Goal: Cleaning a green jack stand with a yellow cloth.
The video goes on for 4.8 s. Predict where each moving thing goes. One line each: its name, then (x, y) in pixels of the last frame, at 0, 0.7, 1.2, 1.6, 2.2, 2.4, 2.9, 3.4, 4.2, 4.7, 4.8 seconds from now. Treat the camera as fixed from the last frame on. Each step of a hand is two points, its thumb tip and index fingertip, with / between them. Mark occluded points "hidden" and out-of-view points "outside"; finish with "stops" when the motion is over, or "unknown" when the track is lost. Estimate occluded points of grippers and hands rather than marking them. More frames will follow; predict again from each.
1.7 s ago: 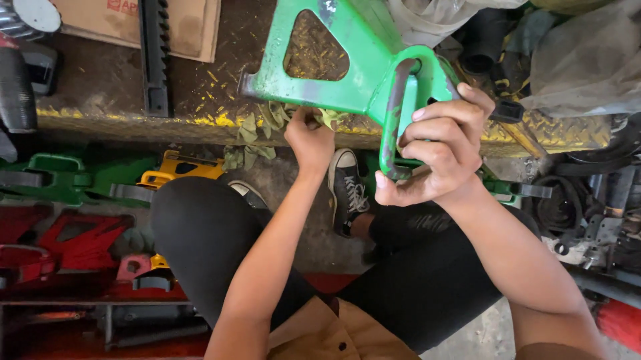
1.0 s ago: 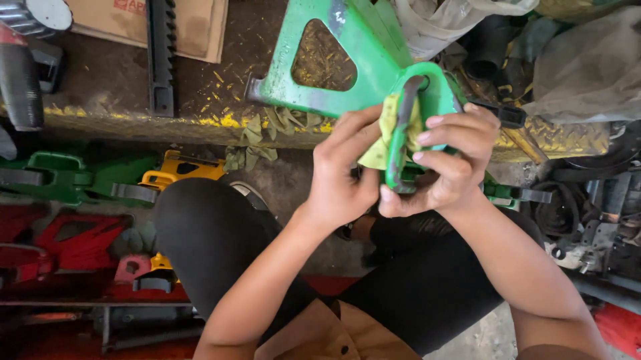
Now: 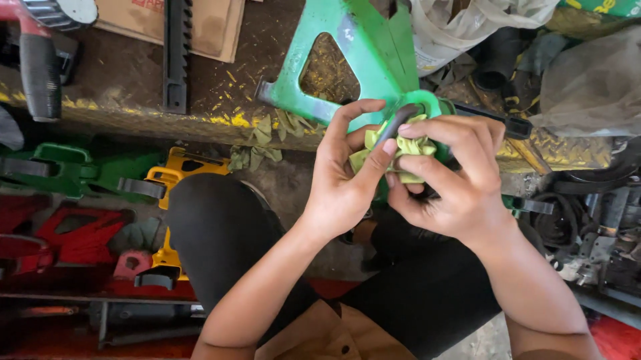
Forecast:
green jack stand: (379, 82) (363, 89) (362, 91) (344, 93) (340, 89) (347, 91) (365, 111) (353, 94) (324, 84) (337, 87) (331, 86)
yellow cloth: (403, 152) (401, 110) (397, 122) (406, 103) (382, 115) (398, 53) (399, 149) (402, 115) (381, 134) (408, 131) (400, 122)
left hand: (392, 144)/(383, 104) (415, 175)/(386, 111) (420, 199)/(363, 112) (397, 191)/(363, 114) (366, 211)/(363, 129) (364, 217)/(367, 133) (360, 238)/(372, 145) (367, 212)/(365, 128) (347, 196)/(338, 108) (361, 215)/(348, 117) (364, 211)/(349, 114)
right hand: (392, 170)/(402, 161) (424, 102)/(434, 91) (409, 111)/(397, 108) (406, 99)/(394, 84) (389, 101)/(372, 88) (409, 61)/(389, 44) (415, 163)/(397, 150) (405, 125)/(396, 109) (392, 141)/(386, 123) (394, 156)/(390, 132) (394, 140)/(393, 121)

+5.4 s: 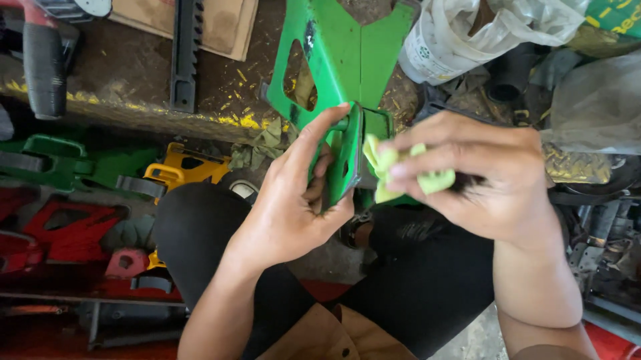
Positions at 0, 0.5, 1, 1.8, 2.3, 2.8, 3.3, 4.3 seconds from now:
green jack stand: (340, 85) (344, 98) (346, 95) (346, 106) (358, 116) (374, 125) (382, 127) (362, 117)
yellow cloth: (401, 168) (397, 119) (395, 100) (360, 24) (385, 32) (401, 7) outside outside
left hand: (347, 198)/(344, 109) (352, 216)/(346, 126) (354, 205)/(346, 125) (350, 220)/(346, 144) (364, 234)/(366, 157) (379, 243)/(384, 173) (378, 248)/(389, 181) (347, 237)/(359, 160)
right hand: (393, 172)/(396, 154) (381, 137)/(384, 119) (376, 116)/(388, 95) (365, 23)/(365, 10) (347, 41)/(362, 58) (353, 31)/outside outside outside

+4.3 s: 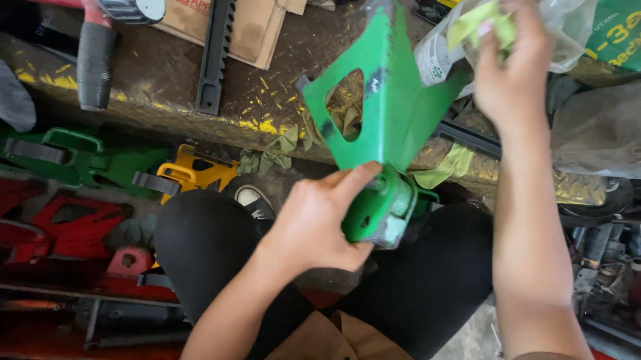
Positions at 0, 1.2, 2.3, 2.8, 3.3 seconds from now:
green jack stand: (383, 125) (342, 101) (341, 101) (350, 104) (351, 101)
yellow cloth: (481, 24) (419, 41) (381, 73) (430, 64) (429, 30)
left hand: (363, 237)/(378, 165) (325, 180)/(319, 127) (328, 179)/(320, 129) (331, 180)/(322, 131) (325, 181)/(320, 128)
right hand: (489, 24)/(494, 16) (431, 80)/(411, 46) (401, 97)/(393, 92) (427, 82)/(429, 58) (431, 37)/(446, 27)

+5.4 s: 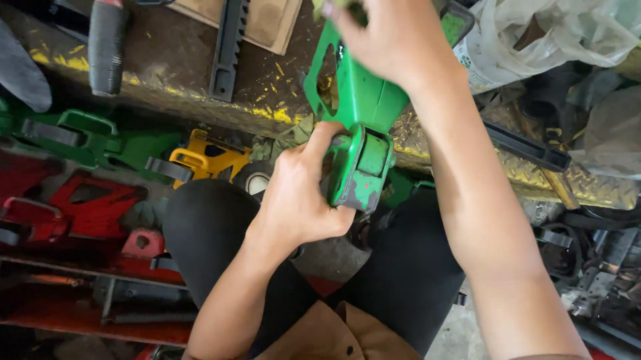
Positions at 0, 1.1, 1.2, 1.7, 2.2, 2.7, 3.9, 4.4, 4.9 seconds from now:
green jack stand: (366, 102) (382, 96) (387, 94) (390, 95) (386, 92) (382, 94) (380, 94) (396, 88) (386, 89)
yellow cloth: (322, 8) (399, 101) (431, 54) (408, 101) (406, 103) (402, 120) (417, 116) (382, 184) (372, 181)
left hand: (353, 188)/(344, 130) (368, 180)/(355, 130) (372, 180)/(359, 130) (368, 183)/(358, 129) (371, 173)/(354, 129) (369, 175)/(353, 128) (361, 176)/(351, 125) (341, 207)/(368, 119) (330, 187)/(358, 114)
right hand: (333, 8)/(338, 2) (401, 125)/(414, 119) (435, 89)/(440, 77) (409, 106)/(417, 103) (404, 119)/(407, 107) (385, 150)/(383, 137) (408, 147)/(418, 128) (369, 225)/(372, 203) (378, 230)/(374, 203)

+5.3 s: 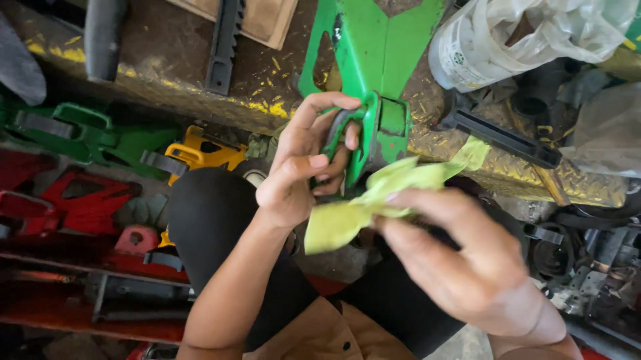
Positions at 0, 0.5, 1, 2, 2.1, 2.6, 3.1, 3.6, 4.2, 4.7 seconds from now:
yellow cloth: (376, 198) (354, 191) (360, 188) (345, 210) (330, 224) (440, 175) (355, 200) (342, 202) (353, 207) (365, 195)
left hand: (326, 165)/(350, 101) (327, 157)/(351, 102) (326, 156)/(350, 100) (327, 164)/(348, 118) (331, 162)/(352, 110) stops
right hand: (390, 232)/(382, 214) (378, 232)/(371, 193) (378, 204)/(377, 196) (366, 247)/(361, 228) (355, 255)/(350, 237) (452, 219)/(441, 149) (383, 229)/(382, 216) (381, 221)/(366, 197) (385, 222)/(374, 201) (378, 229)/(376, 202)

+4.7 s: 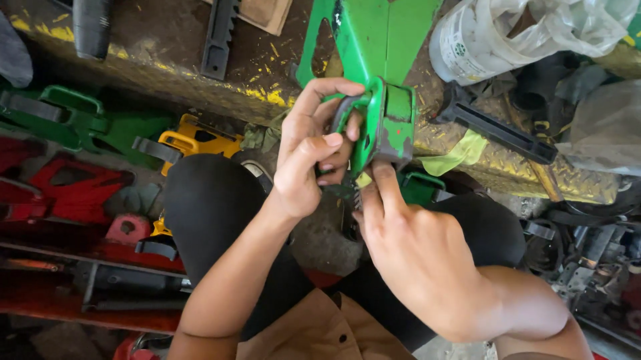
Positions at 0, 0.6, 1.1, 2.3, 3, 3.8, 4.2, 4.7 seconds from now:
green jack stand: (381, 62) (380, 75) (393, 86) (423, 53) (401, 47) (428, 37) (458, 40) (464, 41)
yellow cloth: (364, 180) (376, 203) (410, 224) (400, 91) (394, 96) (423, 137) (444, 142) (494, 104)
left hand: (335, 141)/(354, 88) (378, 139)/(370, 110) (408, 154)/(402, 139) (408, 83)/(423, 82) (390, 75)/(421, 86) (443, 126)/(439, 87) (446, 132)/(464, 66) (466, 138)/(486, 87)
right hand: (376, 214)/(375, 187) (412, 223)/(393, 192) (451, 248)/(431, 222) (388, 200)/(433, 135) (386, 198)/(412, 163) (413, 158)/(471, 121) (442, 146)/(532, 107) (447, 153)/(544, 108)

